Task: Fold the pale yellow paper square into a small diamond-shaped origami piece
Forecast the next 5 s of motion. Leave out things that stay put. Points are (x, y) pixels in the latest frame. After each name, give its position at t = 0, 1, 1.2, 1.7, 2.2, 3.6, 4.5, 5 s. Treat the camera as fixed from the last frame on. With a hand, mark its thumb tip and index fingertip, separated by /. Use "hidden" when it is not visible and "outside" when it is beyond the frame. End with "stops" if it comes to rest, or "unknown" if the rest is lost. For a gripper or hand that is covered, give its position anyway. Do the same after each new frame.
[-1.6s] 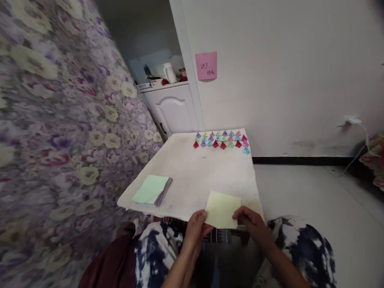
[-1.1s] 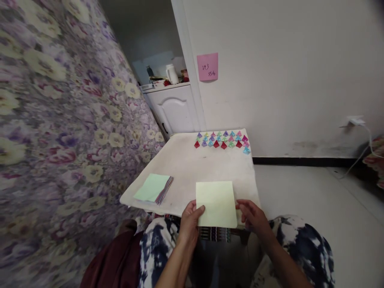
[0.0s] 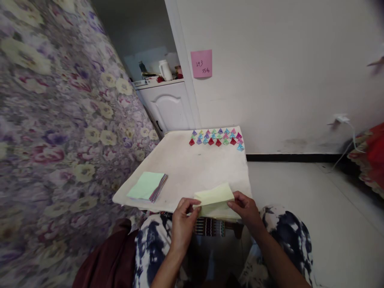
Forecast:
pale yellow origami paper: (216, 202) (217, 218) (217, 225) (217, 226) (217, 229) (208, 233) (207, 223) (205, 226)
left hand: (200, 207)/(201, 205) (203, 213)/(201, 211) (208, 218)/(208, 217) (213, 217)/(211, 223) (216, 217)/(210, 223) (202, 212)/(200, 214) (191, 209)/(193, 210) (190, 210)/(189, 216)
right hand: (228, 202)/(228, 202) (227, 205)/(227, 201) (225, 210)/(225, 204) (223, 214)/(222, 205) (222, 212)/(222, 203) (215, 236)/(216, 235) (218, 221)/(221, 222) (216, 223)/(221, 224)

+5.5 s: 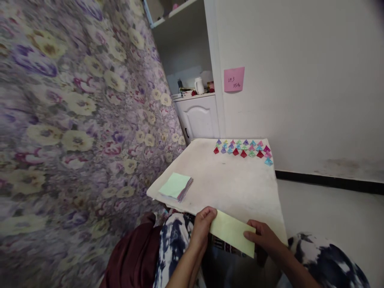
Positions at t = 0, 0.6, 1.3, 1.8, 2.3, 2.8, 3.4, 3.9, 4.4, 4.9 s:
pale yellow origami paper: (232, 233) (233, 226) (232, 207) (232, 204) (223, 198) (215, 174) (225, 173) stops
left hand: (218, 210)/(217, 218) (221, 206)/(219, 212) (243, 232)/(239, 206) (230, 222)/(231, 218) (226, 202)/(227, 205) (222, 175)/(224, 176) (230, 175)/(234, 178) (227, 174)/(233, 175) (231, 176)/(234, 178) (229, 176)/(231, 182)
right hand: (244, 234)/(247, 236) (241, 226)/(244, 231) (245, 207)/(246, 212) (246, 204)/(248, 209) (236, 202)/(237, 204) (234, 171)/(232, 170) (238, 176)/(235, 176) (235, 174)/(237, 176) (236, 178)/(238, 176) (238, 175)/(238, 168)

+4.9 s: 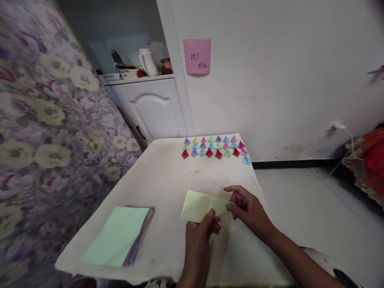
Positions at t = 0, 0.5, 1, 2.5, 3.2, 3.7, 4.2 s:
pale yellow origami paper: (206, 208) (211, 210) (218, 210) (223, 220) (222, 219) (225, 223) (224, 228)
left hand: (214, 210)/(219, 220) (223, 215)/(225, 218) (225, 217)/(225, 217) (215, 211)/(216, 207) (218, 210)/(218, 209) (214, 210)/(216, 216) (210, 210)/(212, 213)
right hand: (228, 205)/(225, 192) (227, 212)/(223, 205) (225, 210)/(230, 214) (222, 216)/(230, 218) (225, 215)/(226, 208) (227, 219)/(230, 219) (227, 225)/(230, 223)

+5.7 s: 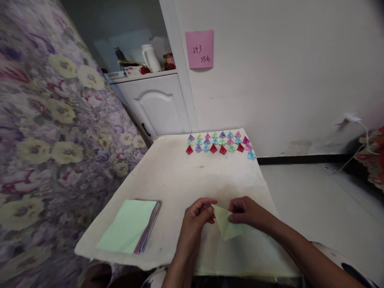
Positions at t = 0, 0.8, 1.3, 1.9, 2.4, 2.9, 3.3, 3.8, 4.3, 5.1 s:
pale yellow origami paper: (227, 224) (228, 225) (227, 223) (227, 224) (227, 224) (227, 225) (227, 227) (228, 227) (228, 223) outside
left hand: (213, 207)/(216, 203) (213, 207)/(216, 205) (212, 207)/(214, 207) (213, 206)/(213, 210) (211, 204)/(213, 213) (212, 206)/(213, 211) (212, 206)/(212, 211) (213, 206)/(214, 210) (224, 217)/(222, 219) outside
right hand: (232, 221)/(235, 219) (231, 222)/(235, 220) (231, 221)/(235, 219) (231, 221)/(235, 220) (232, 222)/(235, 221) (232, 222)/(235, 221) (232, 223)/(235, 222) (231, 223)/(235, 222) (230, 220)/(235, 220) outside

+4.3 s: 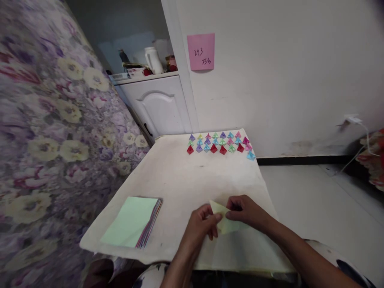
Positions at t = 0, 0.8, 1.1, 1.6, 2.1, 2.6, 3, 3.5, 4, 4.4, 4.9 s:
pale yellow origami paper: (226, 219) (216, 282) outside hidden hidden hidden hidden hidden hidden hidden outside
left hand: (221, 213)/(220, 215) outside/(222, 285) outside unknown
right hand: (228, 217)/(232, 216) outside outside unknown

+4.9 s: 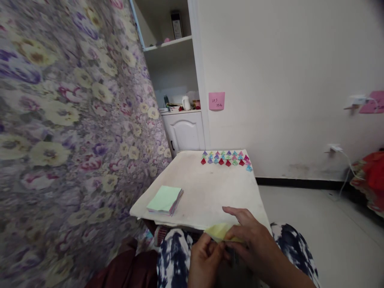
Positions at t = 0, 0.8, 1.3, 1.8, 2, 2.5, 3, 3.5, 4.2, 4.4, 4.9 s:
pale yellow origami paper: (220, 233) (221, 245) (220, 250) (222, 254) (223, 250) (223, 241) (222, 235) (225, 243) (224, 240) (225, 245) (227, 246)
left hand: (227, 240)/(228, 236) (225, 248)/(234, 246) (221, 255)/(225, 235) (218, 255)/(224, 256) (216, 253)/(223, 257) (215, 248)/(217, 257) (214, 240)/(207, 223) (225, 245)/(222, 241) (226, 244)/(227, 237) (230, 248)/(231, 242) (230, 248)/(230, 244)
right hand: (235, 240)/(229, 245) (242, 244)/(228, 252) (242, 250)/(228, 259) (244, 250)/(230, 258) (248, 248)/(232, 255) (242, 253)/(232, 250) (230, 238)/(225, 219) (227, 235)/(225, 214) (225, 234)/(224, 223) (223, 229)/(227, 234) (231, 215)/(229, 226)

